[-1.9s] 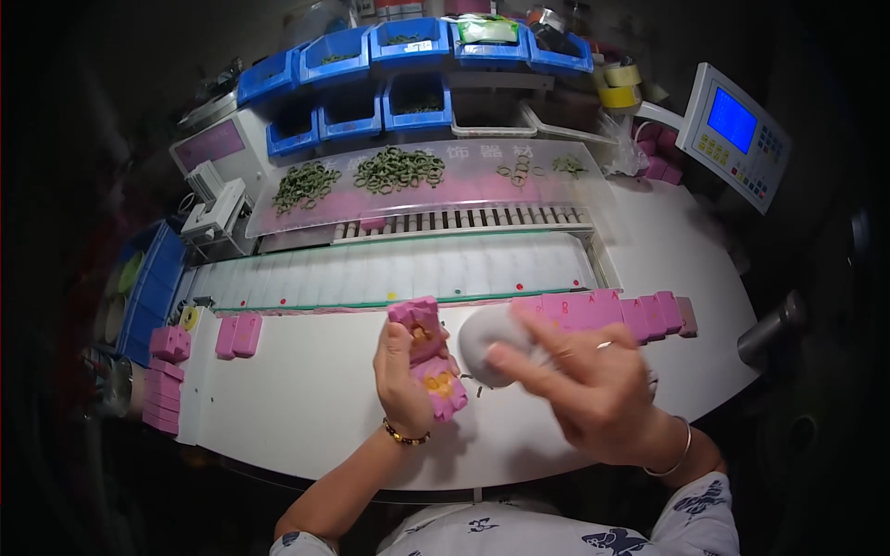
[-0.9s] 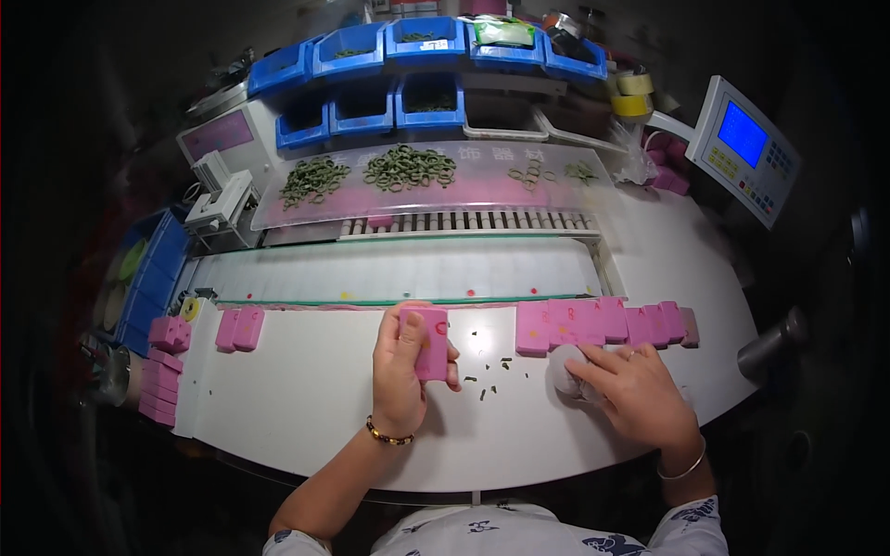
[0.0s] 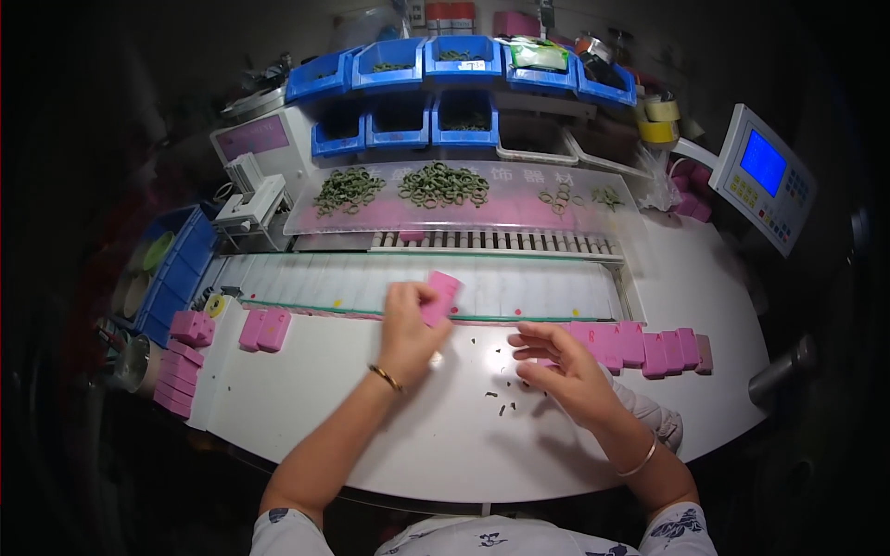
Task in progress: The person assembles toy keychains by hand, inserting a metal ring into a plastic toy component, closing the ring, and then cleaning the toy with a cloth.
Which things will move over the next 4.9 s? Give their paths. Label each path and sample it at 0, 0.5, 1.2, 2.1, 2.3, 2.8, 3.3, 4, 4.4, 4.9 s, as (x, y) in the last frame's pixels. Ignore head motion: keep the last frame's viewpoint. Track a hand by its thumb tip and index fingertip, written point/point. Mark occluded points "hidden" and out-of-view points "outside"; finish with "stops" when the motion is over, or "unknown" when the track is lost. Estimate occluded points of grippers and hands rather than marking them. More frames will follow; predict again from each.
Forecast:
pink rubber mold: (439, 296) (286, 247) stops
pink rubber mold: (274, 329) (274, 329) (491, 407) (530, 372) (497, 379) (482, 369) (492, 402) (487, 397) (482, 393) (518, 257)
green wax ring casting: hidden hidden hidden (519, 369) (491, 355) (473, 366) (531, 335) (505, 344) (503, 344) hidden
left hand: (436, 320)/(424, 298) (345, 288)/(320, 270) (496, 438)/(494, 359) (492, 365)/(508, 352) (477, 320)/(507, 339) (460, 320)/(476, 338) (505, 347)/(524, 359) (500, 357)/(508, 362) (498, 357)/(506, 363) (538, 233)/(532, 251)
right hand: (521, 369)/(520, 332) (535, 414)/(530, 370) (496, 445)/(504, 384) (525, 371)/(510, 333) (489, 399)/(496, 317) (499, 378)/(490, 365) (543, 355)/(546, 354) (528, 372)/(531, 359) (540, 349)/(530, 336) (581, 369)/(575, 348)

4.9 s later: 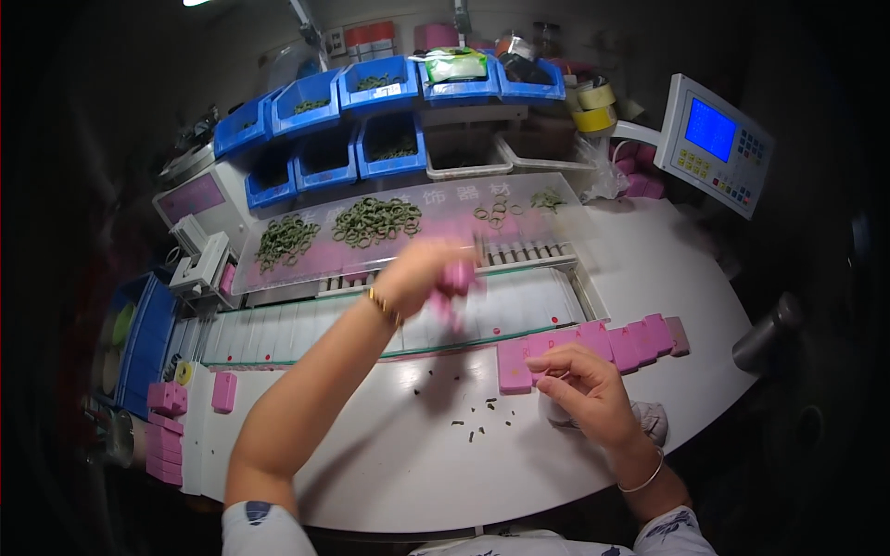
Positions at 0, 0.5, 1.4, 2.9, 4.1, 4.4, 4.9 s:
pink rubber mold: (452, 289) (522, 401) (488, 434) (392, 407) (325, 318) (210, 328) (210, 328)
pink rubber mold: (224, 392) (224, 392) (224, 392) (224, 392) (224, 392) (220, 397) (409, 420)
gray cloth powder bag: (626, 417) (626, 417) (581, 406) (570, 415) (612, 422) stops
left hand: (475, 256)/(474, 274) (505, 347)/(533, 362) (449, 367)/(499, 377) (370, 362)/(405, 360) (345, 321)/(327, 312) (271, 350)/(244, 333) (431, 440)/(406, 378)
right hand: (542, 385)/(532, 365) (510, 433)/(498, 409) (589, 416)/(569, 382) (575, 431)/(547, 404) (486, 434)/(480, 396) (499, 446)/(491, 411) (454, 458)/(449, 406)

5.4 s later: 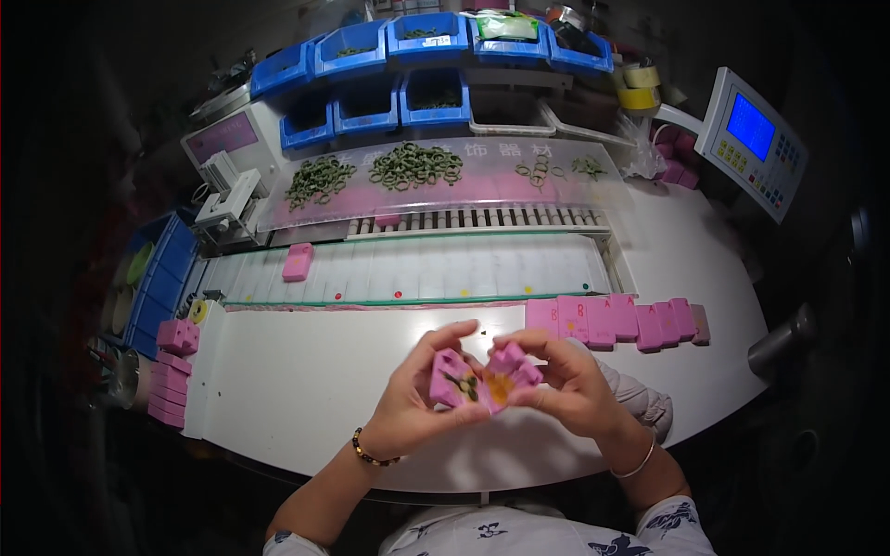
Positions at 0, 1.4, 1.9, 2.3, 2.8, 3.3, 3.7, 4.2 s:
pink rubber mold: (483, 378) (476, 436) (467, 415) (474, 396) (462, 400) (466, 403) (468, 407) (477, 403)
green wax ring casting: (464, 385) (503, 351) (493, 342) (500, 330) (492, 332) (497, 337) stops
left hand: (488, 412)/(474, 329) (488, 363)/(508, 377) (483, 361)/(491, 361) (493, 346)/(499, 346) (485, 347)/(482, 362) (489, 351)/(483, 367) (491, 354)/(484, 371) (498, 356)/(492, 365)
right hand: (505, 406)/(496, 350) (506, 380)/(525, 377) (506, 376)/(515, 358) (514, 327)/(506, 315) (518, 325)/(504, 312) (517, 328)/(502, 318) stops

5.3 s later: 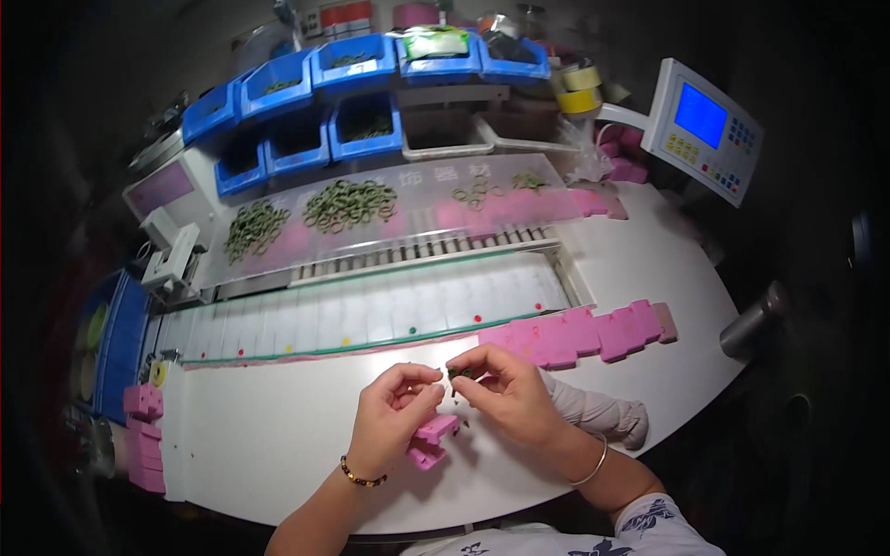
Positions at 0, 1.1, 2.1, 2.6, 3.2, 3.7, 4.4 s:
pink rubber mold: (431, 439) (427, 443) (423, 445) (421, 444) (416, 439) (412, 442) (420, 444)
green wax ring casting: (462, 374) (451, 398) (444, 396) (448, 390) (442, 394) (439, 396) (448, 391)
left hand: (439, 389)/(437, 379) (434, 392)/(434, 396) (429, 392)/(431, 396) (432, 386)/(434, 390) (425, 391)/(423, 395) (422, 391)/(419, 394) (430, 385)/(435, 392)
right hand: (456, 383)/(451, 367) (447, 405)/(444, 390) (447, 404)/(444, 389) (451, 397)/(445, 382) (441, 403)/(438, 382) (439, 404)/(436, 378) (450, 404)/(447, 374)

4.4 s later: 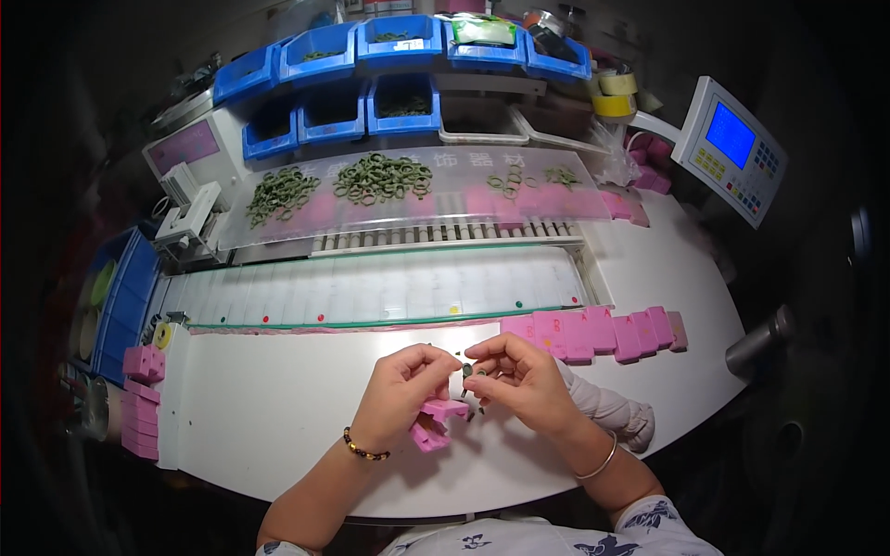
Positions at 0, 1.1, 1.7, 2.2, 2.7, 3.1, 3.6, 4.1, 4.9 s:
pink rubber mold: (435, 424) (422, 390) (418, 401) (403, 375) (473, 383) (441, 395) (473, 416) (431, 392) (406, 377)
gray cloth powder bag: (605, 409) (605, 409) (605, 409) (605, 409) (605, 409) (561, 391) (536, 405) (482, 439) (572, 400)
green wax ring casting: (469, 371) (516, 199) (479, 152) hidden hidden hidden hidden hidden hidden
left hand: (452, 364)/(455, 372) (414, 328)/(429, 347) (418, 338)/(434, 357) (395, 322)/(416, 337) (435, 328)/(487, 350) (420, 322)/(478, 353) (437, 340)/(487, 347) (378, 374)/(421, 332) (365, 338)/(410, 345)
right hand: (470, 385)/(468, 354) (523, 204)/(517, 198) (482, 138)/(474, 131) (485, 363)/(456, 329) (492, 411)/(470, 394) (562, 417)/(547, 382) (552, 413)/(524, 388) (516, 459)/(461, 440) (589, 417)/(559, 391)

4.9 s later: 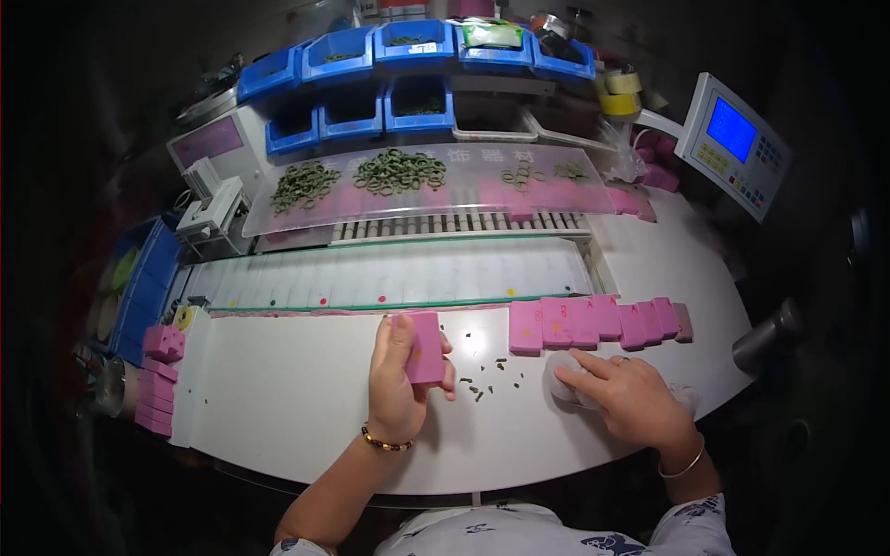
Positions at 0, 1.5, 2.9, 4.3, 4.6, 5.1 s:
pink rubber mold: (423, 347) (242, 257) stops
gray cloth powder bag: (581, 384) (619, 388) stops
row of pink rubber molds: (594, 321) (585, 323) (374, 332) stops
faded pink rubber mold: (683, 322) (671, 321) (487, 338) (424, 346) (476, 413) (487, 395)
green wax ring casting: hidden hidden hidden (464, 362) (495, 327) (500, 347)
left hand: (386, 314)/(428, 324) (415, 278)/(391, 259) (493, 368)/(493, 290) (398, 292)/(433, 314) (485, 344)/(507, 349) (489, 357)/(490, 349)
right hand: (597, 401)/(569, 374) (670, 319)/(667, 315) (479, 369)/(494, 311) (486, 359)/(494, 348) (516, 336)/(528, 328) (511, 365)/(520, 365)

